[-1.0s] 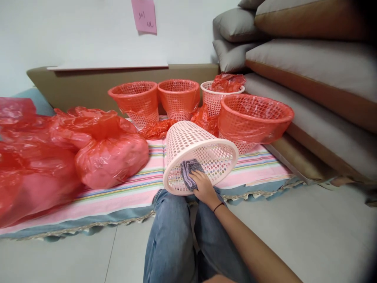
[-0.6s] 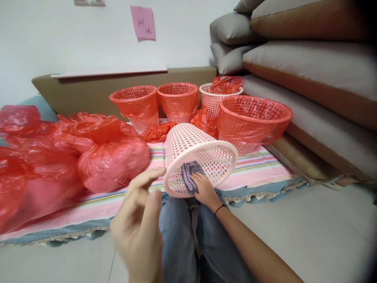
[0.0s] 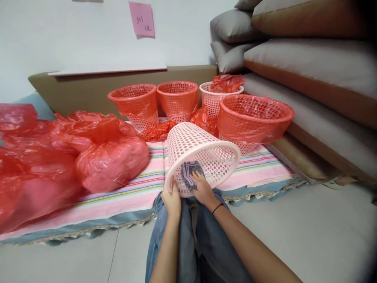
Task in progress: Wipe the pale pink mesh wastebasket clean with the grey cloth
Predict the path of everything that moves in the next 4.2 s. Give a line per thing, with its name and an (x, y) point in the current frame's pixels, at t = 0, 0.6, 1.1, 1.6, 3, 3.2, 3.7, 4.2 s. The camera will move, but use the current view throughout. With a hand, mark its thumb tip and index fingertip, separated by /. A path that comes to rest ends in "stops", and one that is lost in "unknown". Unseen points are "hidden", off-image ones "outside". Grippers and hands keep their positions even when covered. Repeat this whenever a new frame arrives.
grey cloth: (191, 174) (201, 196) (187, 151) hidden (189, 152) (192, 156) (193, 154) (192, 160)
right hand: (194, 190)/(187, 174) (203, 188)/(198, 181) (189, 152)/(185, 144) unknown

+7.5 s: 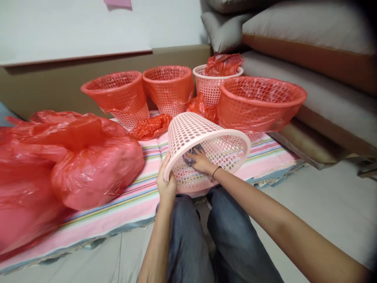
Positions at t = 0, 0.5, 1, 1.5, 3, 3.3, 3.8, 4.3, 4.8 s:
grey cloth: (193, 154) (206, 189) (199, 142) (197, 145) (215, 154) (209, 172) (219, 161) (205, 178) (212, 156)
left hand: (171, 172)/(170, 155) (176, 173)/(176, 153) (178, 176)/(170, 169) (180, 176)/(175, 169) (183, 178)/(179, 171) (184, 178)/(180, 170) (183, 178)/(180, 173) (180, 178)/(179, 172) (195, 180)/(189, 177)
right hand: (192, 165)/(183, 157) (212, 202)/(206, 206) (197, 142)/(187, 135) (200, 152)/(193, 143) (221, 165)/(210, 159) (221, 185)/(207, 173) (235, 178)/(217, 164) (211, 185)/(201, 174) (219, 172)/(207, 159)

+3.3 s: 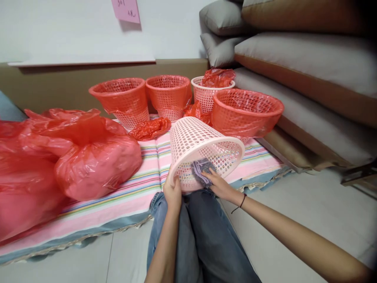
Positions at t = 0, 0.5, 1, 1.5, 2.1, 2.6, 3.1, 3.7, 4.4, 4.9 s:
grey cloth: (202, 171) (210, 161) (198, 176) (204, 156) (204, 163) (191, 175) (204, 152) (187, 176) (205, 168) (185, 173)
left hand: (178, 175)/(175, 168) (178, 175)/(175, 171) (175, 174)/(174, 170) (188, 177)/(183, 175) (186, 177)/(180, 167) (185, 175)/(180, 166) (181, 172)/(177, 165) (181, 170)/(178, 162) (184, 172)/(179, 165) (181, 169)/(177, 159)
right hand: (212, 184)/(199, 173) (224, 177)/(208, 164) (202, 183)/(194, 173) (210, 171)/(200, 159) (206, 177)/(201, 163) (190, 171)/(184, 167) (205, 168)/(200, 153) (188, 175)/(185, 167) (204, 183)/(198, 169) (185, 166)/(181, 160)

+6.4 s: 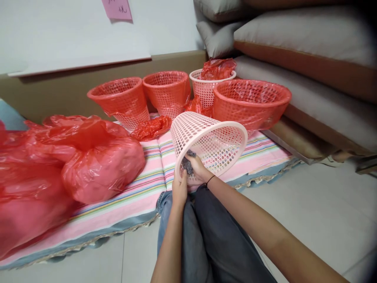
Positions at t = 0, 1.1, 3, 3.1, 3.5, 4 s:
pale pink mesh wastebasket: (207, 145) (204, 148) (194, 152) (193, 152) stops
grey cloth: hidden (184, 148) (174, 153) (178, 149) (186, 148) hidden
left hand: (185, 168)/(181, 160) (185, 173)/(180, 166) (177, 151)/(178, 137) (172, 155)/(172, 142) (167, 161)/(164, 151) (167, 168)/(160, 157)

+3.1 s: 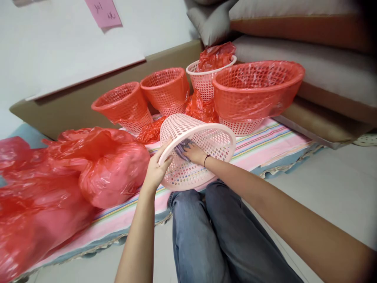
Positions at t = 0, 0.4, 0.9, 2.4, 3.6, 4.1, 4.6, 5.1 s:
pale pink mesh wastebasket: (196, 151) (196, 149) (195, 149) (189, 154) (192, 153) (205, 162) (231, 225) (225, 220)
grey cloth: (183, 149) (191, 146) hidden (189, 165) (191, 182) (227, 193) (197, 164) (189, 168)
left hand: (175, 156)/(174, 144) (171, 163)/(168, 153) (172, 170)/(165, 160) (182, 185)/(173, 178) (179, 184)/(177, 180) (168, 181)/(172, 186) (169, 199)/(167, 193) (167, 193)/(164, 185)

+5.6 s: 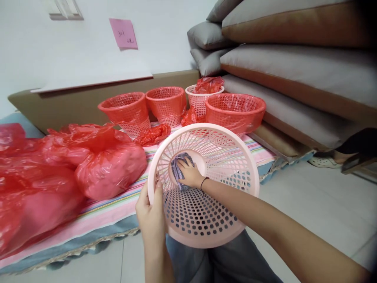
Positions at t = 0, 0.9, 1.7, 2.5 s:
pale pink mesh wastebasket: (202, 184) (205, 182) (206, 181) (207, 175)
left hand: (162, 180)/(158, 173) (169, 185)/(163, 175) (169, 181)/(163, 169) (173, 177)/(169, 165)

